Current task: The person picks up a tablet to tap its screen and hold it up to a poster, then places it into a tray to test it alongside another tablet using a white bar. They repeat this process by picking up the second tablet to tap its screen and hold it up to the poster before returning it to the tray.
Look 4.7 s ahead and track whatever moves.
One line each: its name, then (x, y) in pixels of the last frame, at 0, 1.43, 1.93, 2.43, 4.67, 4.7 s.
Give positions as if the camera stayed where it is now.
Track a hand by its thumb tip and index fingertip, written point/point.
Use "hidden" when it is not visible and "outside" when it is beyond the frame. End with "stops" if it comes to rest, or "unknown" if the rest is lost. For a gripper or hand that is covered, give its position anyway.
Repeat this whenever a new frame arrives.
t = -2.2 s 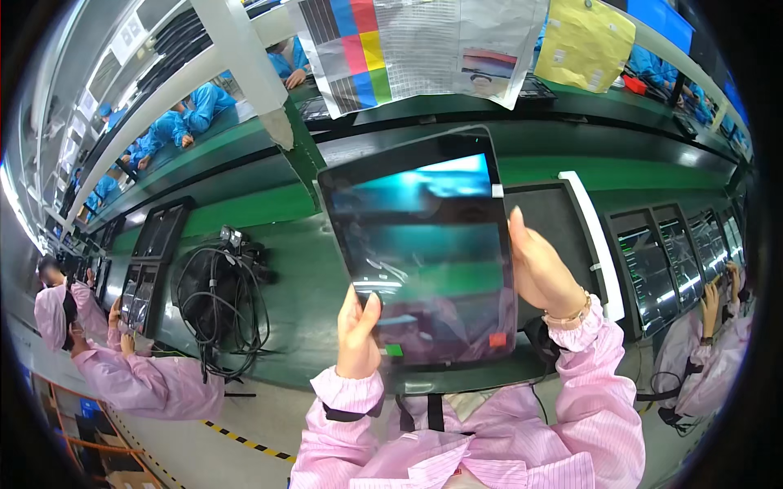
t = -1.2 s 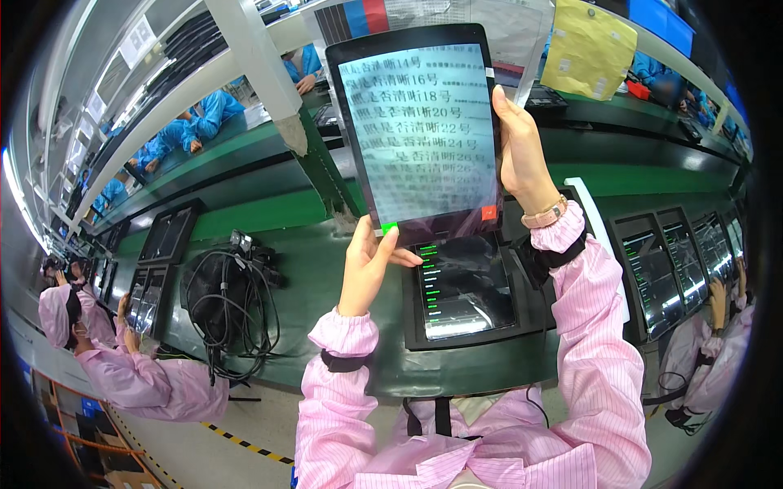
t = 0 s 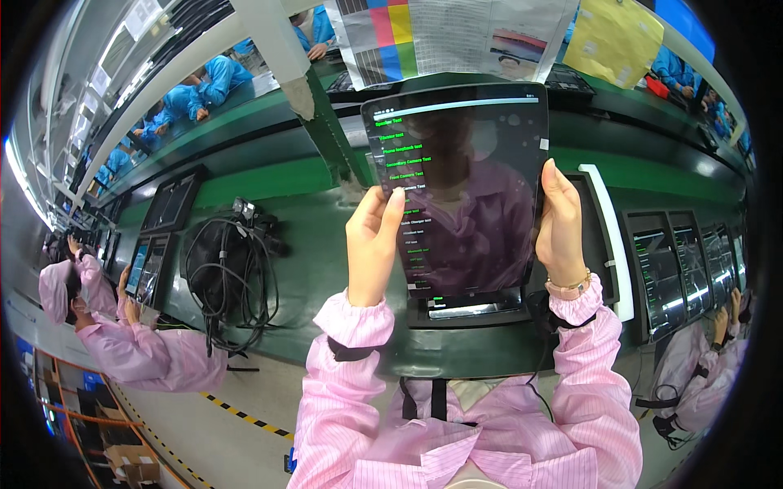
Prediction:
black tablet: (459, 196) (467, 179) (461, 181) (461, 187) (535, 196) (530, 189)
black tablet: (471, 306) (471, 306) (471, 306) hidden (440, 203) (435, 195)
black two-slot tray: (529, 281) (529, 281) (529, 281) (529, 281) (489, 200) (485, 193)
left hand: (401, 195)/(406, 189) (417, 315)/(369, 249) (414, 315)/(364, 248) (412, 310)/(365, 248) (346, 326)/(367, 297) (340, 326)/(360, 299)
right hand: (553, 164)/(523, 159) (588, 158)/(543, 152) (584, 158)/(538, 154) (581, 164)/(540, 157) (538, 262)/(514, 268) (535, 251)/(509, 258)

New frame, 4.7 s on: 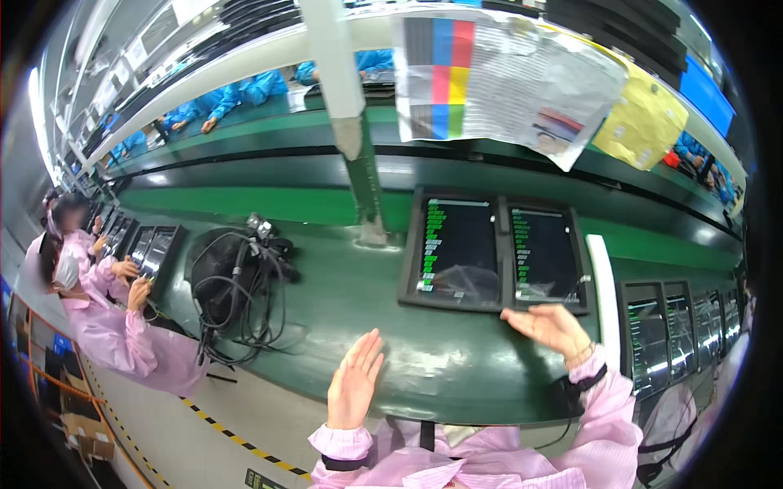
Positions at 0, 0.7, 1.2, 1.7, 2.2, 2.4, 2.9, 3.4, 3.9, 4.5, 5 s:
black tablet: (544, 254) (430, 191) stops
black tablet: (459, 249) (431, 189) stops
black two-slot tray: (502, 252) (397, 193) stops
long white bar: (607, 302) (607, 302) (607, 302) (607, 302) (563, 299) (482, 274) (419, 277) (403, 264) (408, 267) (404, 269) (398, 263)
black two-slot tray: (666, 333) (666, 333) (668, 332) (649, 331) (634, 342) (610, 339) (519, 307) stops
black tablet: (648, 342) (648, 342) (654, 338) (630, 339) (610, 351) (582, 346) (474, 308) stops
black tablet: (682, 325) (682, 325) (689, 329) (675, 334) (661, 345) (643, 341) (565, 313) stops
left hand: (346, 359)/(368, 335) (323, 358)/(349, 336) (433, 355)/(449, 341) (533, 368)/(530, 357) (533, 349)/(524, 335) (447, 328)/(444, 317) (398, 317)/(386, 286) (450, 322)/(457, 297) (423, 348)/(416, 311) (431, 394)/(430, 332) (414, 371)/(404, 319)
right hand: (536, 309)/(511, 313) (520, 254)/(507, 253) (624, 347)/(629, 341) (601, 340)/(603, 330) (576, 357)/(582, 341) (533, 352)/(540, 339) (476, 350)/(487, 315) (578, 341)/(584, 311) (569, 330)/(569, 302) (605, 376)/(625, 347) (599, 339)/(611, 317)

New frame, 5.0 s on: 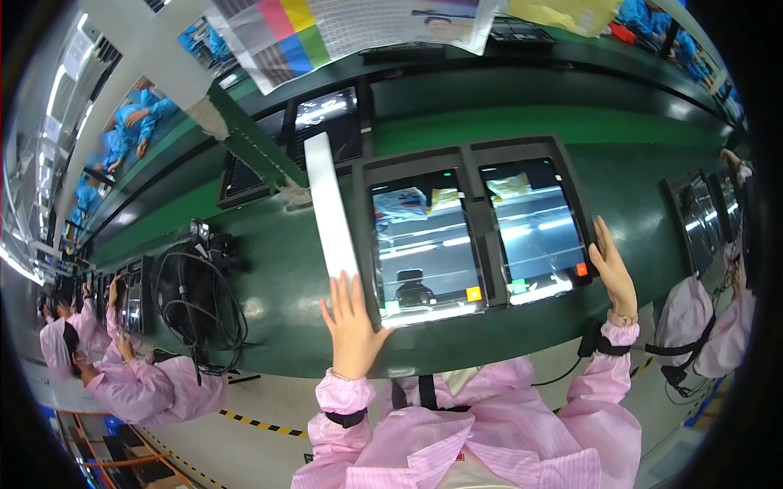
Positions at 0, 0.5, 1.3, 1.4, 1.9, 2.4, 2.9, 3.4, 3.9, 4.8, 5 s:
long white bar: (332, 220) (333, 231) (475, 231) (476, 231) (498, 224) (578, 210) (583, 207) (609, 207) (593, 207) stops
left hand: (389, 326)/(355, 279) (352, 319)/(321, 295) (410, 320)/(407, 299) (393, 324)/(390, 308) (399, 329)/(397, 319) (515, 330)/(518, 305) (517, 325)/(521, 296) (407, 273)/(387, 236) (391, 242)/(370, 210) (363, 321)/(355, 304) (358, 314)/(360, 297)
right hand: (589, 247)/(598, 218) (595, 235)/(596, 215) (495, 316)/(485, 323) (497, 316)/(489, 326) (537, 297)/(522, 306) (612, 283)/(596, 294) (622, 280)/(605, 289) (628, 275)/(630, 259) (610, 249)/(614, 233) (535, 231)/(529, 196) (547, 245)/(542, 208)

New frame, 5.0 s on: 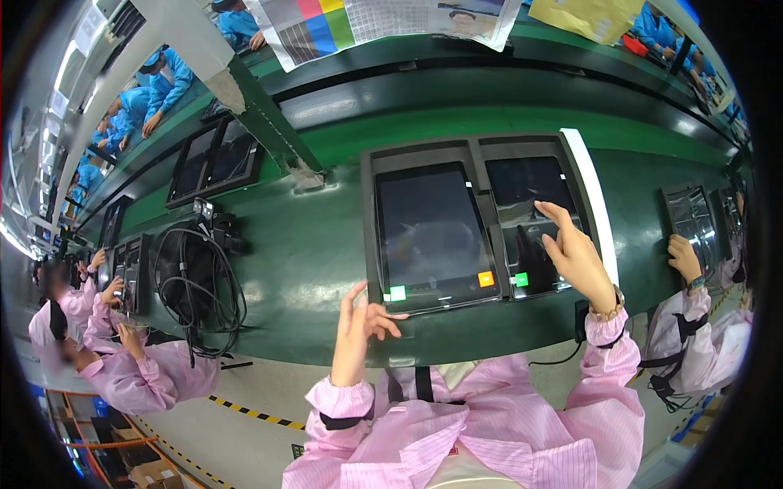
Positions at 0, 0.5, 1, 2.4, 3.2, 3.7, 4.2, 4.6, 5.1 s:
black tablet: (434, 236) (434, 226) (446, 282) (382, 93) (380, 81) (413, 179) (428, 182) (424, 170) (409, 170)
left hand: (361, 300)/(363, 284) (396, 250)/(397, 250) (378, 328)/(394, 318) (345, 214)/(335, 173) (341, 190)/(334, 157) (340, 190)/(351, 185) (349, 222)/(356, 207) (398, 318)/(342, 262) (389, 329)/(330, 280)
right hand: (550, 242)/(547, 205) (549, 252)/(549, 223) (540, 171)/(524, 147) (484, 57)/(467, 57) (478, 48)/(462, 49) (525, 153)/(509, 156) (543, 171)/(527, 168) (570, 178)/(552, 160) (570, 182)/(555, 170)

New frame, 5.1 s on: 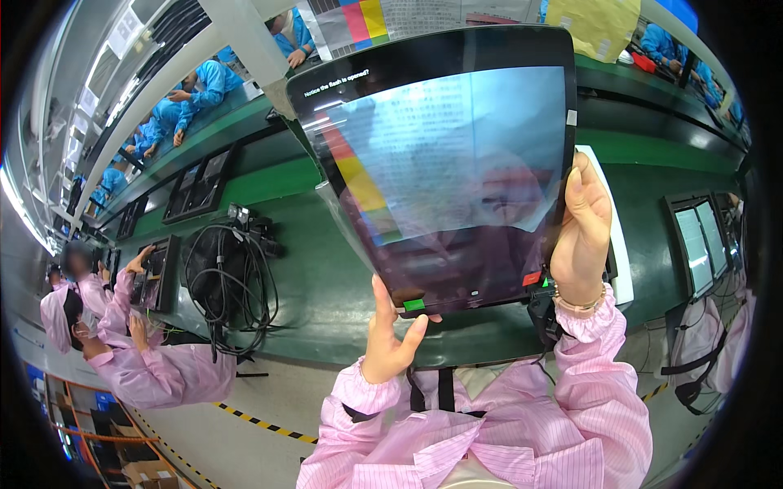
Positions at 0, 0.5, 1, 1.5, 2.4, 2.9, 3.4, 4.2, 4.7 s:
black tablet: (447, 171) (439, 171) (438, 173) (439, 173) (459, 235) (491, 277) (516, 306) (466, 229) (465, 231)
black tablet: (544, 272) (544, 272) (544, 272) (544, 272) (544, 272) (544, 272) (544, 272) (544, 272) (578, 209)
left hand: (423, 319)/(372, 269) (414, 315)/(365, 269) (405, 315)/(364, 270) (406, 314)/(364, 269) (374, 300)/(397, 282) (407, 314)/(428, 314) (432, 327)/(447, 332) (399, 242)/(418, 245) (400, 245)/(395, 224)
right hand: (577, 171)/(565, 164) (568, 174)/(559, 163) (572, 173)/(557, 167) (569, 174)/(555, 170) (544, 208)/(521, 204) (585, 190)/(556, 185) (630, 197)/(582, 170) (588, 292)/(572, 298) (603, 259)/(583, 278)

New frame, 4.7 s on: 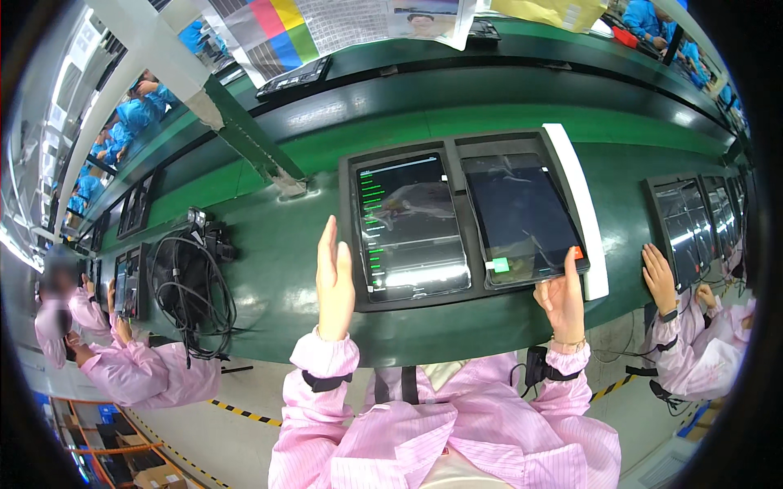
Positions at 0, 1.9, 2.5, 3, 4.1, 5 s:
black tablet: (524, 220) (392, 274) (350, 216) (335, 87) (359, 190) (350, 186)
left hand: (339, 247)/(336, 223) (365, 307)/(361, 272) (321, 264)/(307, 225) (318, 203)/(324, 191) (299, 197)/(315, 189) (356, 309)/(299, 260)
right hand: (572, 253)/(548, 274) (481, 178)/(469, 159) (455, 149)/(424, 153) (421, 15)/(403, 22) (462, 119)/(449, 122) (489, 119)/(460, 115)

